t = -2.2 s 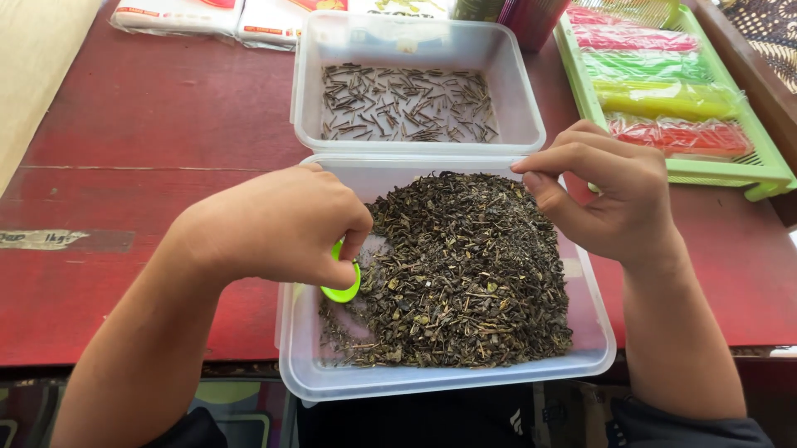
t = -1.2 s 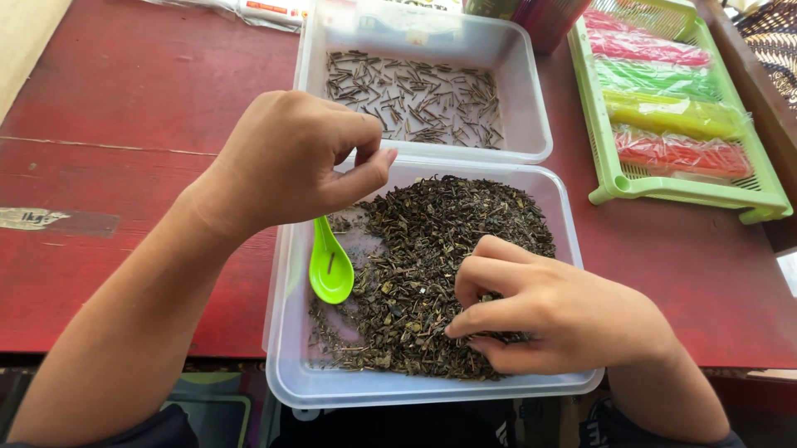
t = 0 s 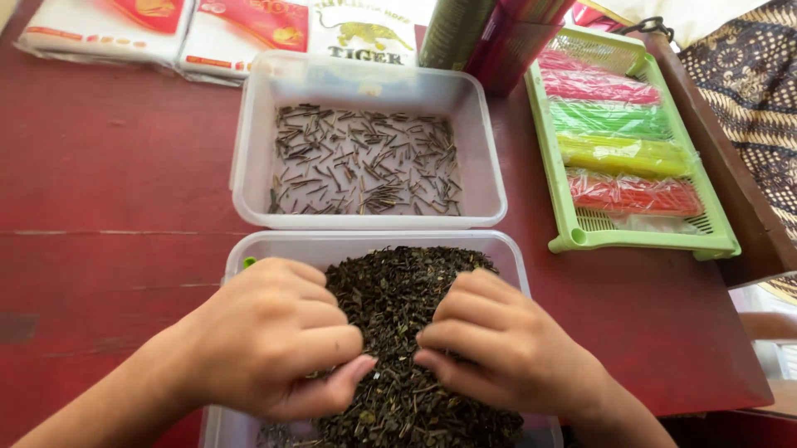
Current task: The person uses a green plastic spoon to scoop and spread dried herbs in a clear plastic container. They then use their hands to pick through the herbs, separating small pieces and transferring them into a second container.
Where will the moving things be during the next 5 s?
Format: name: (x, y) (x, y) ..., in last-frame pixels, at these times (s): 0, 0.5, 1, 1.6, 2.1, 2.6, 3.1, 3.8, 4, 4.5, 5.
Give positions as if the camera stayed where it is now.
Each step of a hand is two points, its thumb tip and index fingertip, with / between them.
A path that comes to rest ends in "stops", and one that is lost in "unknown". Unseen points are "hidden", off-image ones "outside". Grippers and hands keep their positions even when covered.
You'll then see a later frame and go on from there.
thin brown herb stem: hidden hidden hidden hidden hidden (505, 314) (408, 348) (397, 346) (327, 340) (289, 373) hidden
left hand: (374, 360)/(315, 363) (340, 288)/(308, 306) (333, 285)/(309, 303) (342, 291)/(295, 310) (359, 296)/(320, 312) (369, 297)/(313, 319) (388, 360)/(381, 338) (368, 340)/(365, 339) (319, 350)/(315, 354) (263, 373)/(258, 378) (296, 366)/(304, 363)
right hand: (413, 354)/(423, 343) (489, 243)/(484, 240) (478, 230)/(478, 233) (503, 330)/(501, 314) (505, 324)/(514, 326) (514, 319)/(520, 322) (423, 355)/(417, 346) (414, 373)/(420, 360) (415, 367)/(424, 359) (430, 390)/(410, 375) (453, 429)/(445, 428)

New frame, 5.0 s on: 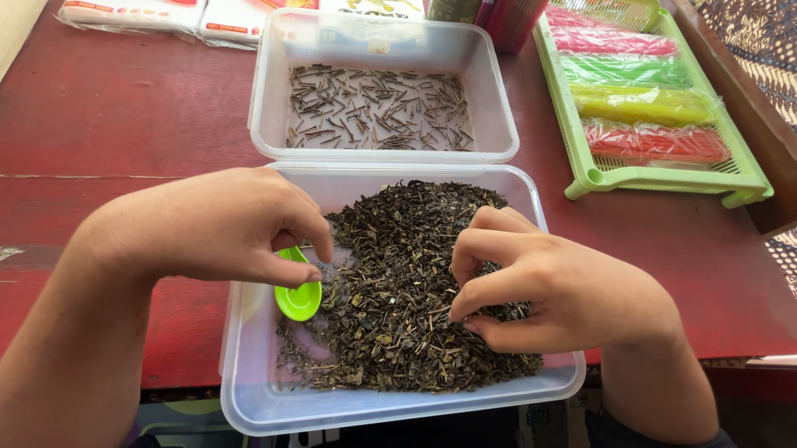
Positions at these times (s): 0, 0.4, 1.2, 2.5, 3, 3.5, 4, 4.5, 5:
small dark herb piece: hidden hidden (449, 291) (306, 291) (288, 297) (288, 297) (288, 297) hidden hidden
small dried leaf with stem: hidden hidden hidden hidden hidden hidden (449, 236) (417, 265) (412, 264)
left hand: (308, 279)/(317, 282) (358, 310)/(359, 302) (383, 316)/(391, 298) (291, 300)/(276, 310) (290, 280)/(263, 295) (356, 269)/(335, 278) (384, 261)/(389, 244) (405, 275)/(402, 268) (407, 279)/(406, 258)
right hand: (463, 324)/(455, 324) (486, 316)/(488, 319) (454, 290)/(461, 288) (462, 244)/(472, 242) (470, 233)/(478, 232) (466, 220)/(462, 213) (449, 236)/(460, 236) (425, 263)/(427, 261) (425, 263)/(422, 261)

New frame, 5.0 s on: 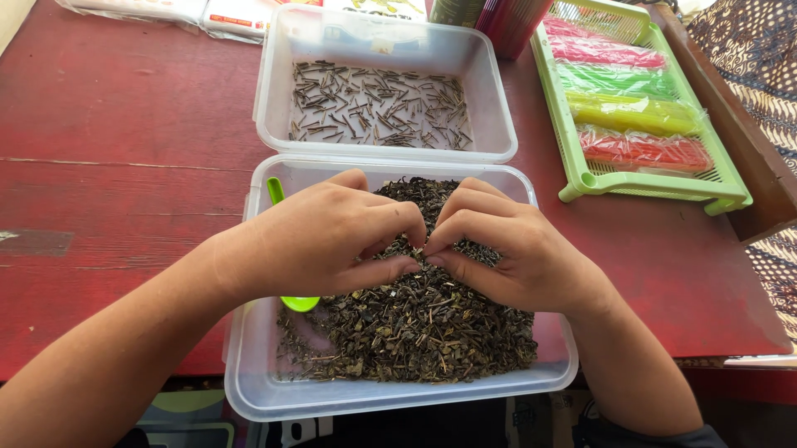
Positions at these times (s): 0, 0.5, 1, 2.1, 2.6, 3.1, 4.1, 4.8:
small dried leaf with stem: (420, 254) (423, 262) (420, 256) (421, 265) (426, 273) (426, 262) hidden hidden
left hand: (413, 269)/(413, 249) (412, 270)/(408, 265) (405, 270)/(401, 268) (409, 271)/(402, 271) (409, 278)/(402, 275) (403, 275)/(398, 269) (406, 273)/(386, 263) (414, 295)/(397, 283)
right hand: (433, 252)/(430, 251) (433, 257)/(428, 254) (434, 252)/(430, 252) (426, 264)/(429, 264) (433, 264)/(443, 274) (435, 255)/(445, 267) (440, 338)/(450, 334) (439, 275)/(444, 276)

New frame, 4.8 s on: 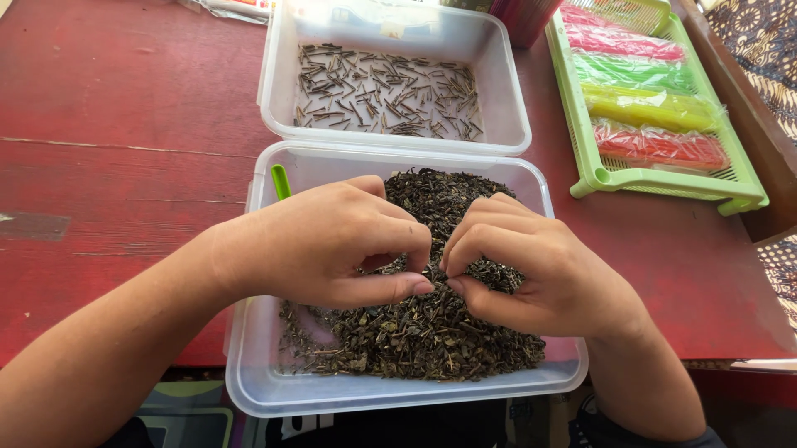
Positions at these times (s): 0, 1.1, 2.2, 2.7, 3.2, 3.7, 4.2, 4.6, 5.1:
left hand: (424, 294)/(406, 280) (418, 285)/(420, 282) (350, 298)/(344, 291) (397, 349)/(386, 323) (398, 332)/(377, 324) (379, 332)/(371, 323) (388, 322)/(374, 317) (385, 304)/(360, 297) (369, 322)/(358, 314)
right hand: (451, 274)/(457, 275) (449, 276)/(445, 264) (437, 275)/(444, 273) stops

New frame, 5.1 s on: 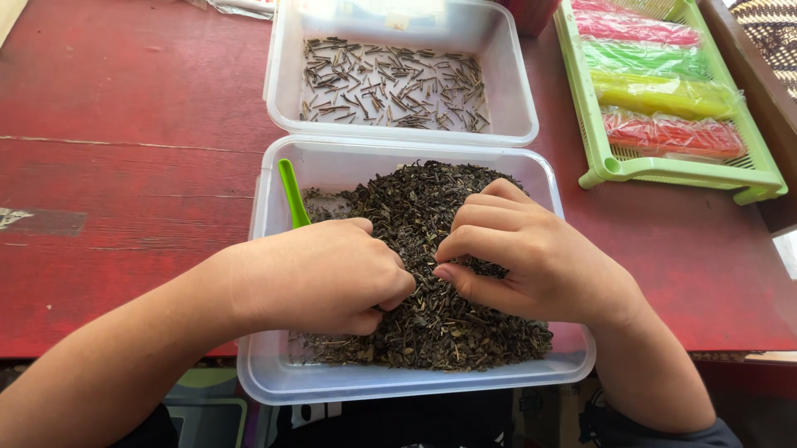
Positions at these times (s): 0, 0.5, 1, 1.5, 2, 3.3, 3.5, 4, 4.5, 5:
left hand: (375, 314)/(365, 307) (376, 306)/(379, 296) (381, 302)/(378, 294) (395, 298)/(400, 294) (420, 298)/(407, 283) (422, 280)/(406, 279) (364, 280)/(352, 287) (338, 255)/(335, 256) (401, 292)/(375, 296) (426, 296)/(410, 296)
right hand: (437, 269)/(445, 264) (438, 268)/(442, 261) (438, 270)/(444, 264) (433, 305)/(432, 286) (442, 281)/(442, 281) (446, 271)/(450, 272) (444, 272)/(452, 276) (444, 274)/(452, 278) (441, 305)/(441, 299) (439, 291)/(446, 283)

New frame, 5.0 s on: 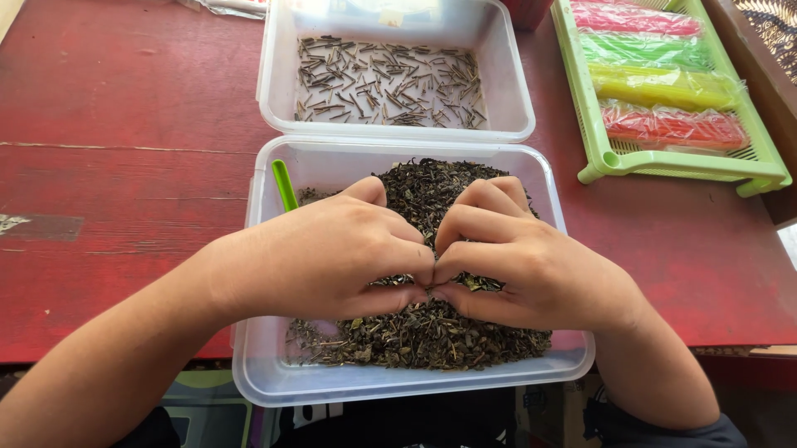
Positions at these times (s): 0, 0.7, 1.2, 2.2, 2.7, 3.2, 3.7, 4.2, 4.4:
left hand: (421, 296)/(406, 296) (315, 248)/(298, 254) (338, 249)/(275, 254) (372, 276)/(344, 269) (307, 258)/(295, 255) (360, 262)/(326, 262) (436, 284)/(398, 268) (413, 277)/(390, 267) (361, 262)/(327, 259)
right hand: (434, 291)/(441, 282) (446, 317)/(463, 313) (447, 321)/(467, 319) (432, 309)/(446, 311) (435, 326)/(429, 324) (432, 314)/(438, 315) (432, 279)/(442, 265) (435, 274)/(435, 266) (443, 283)/(449, 283)

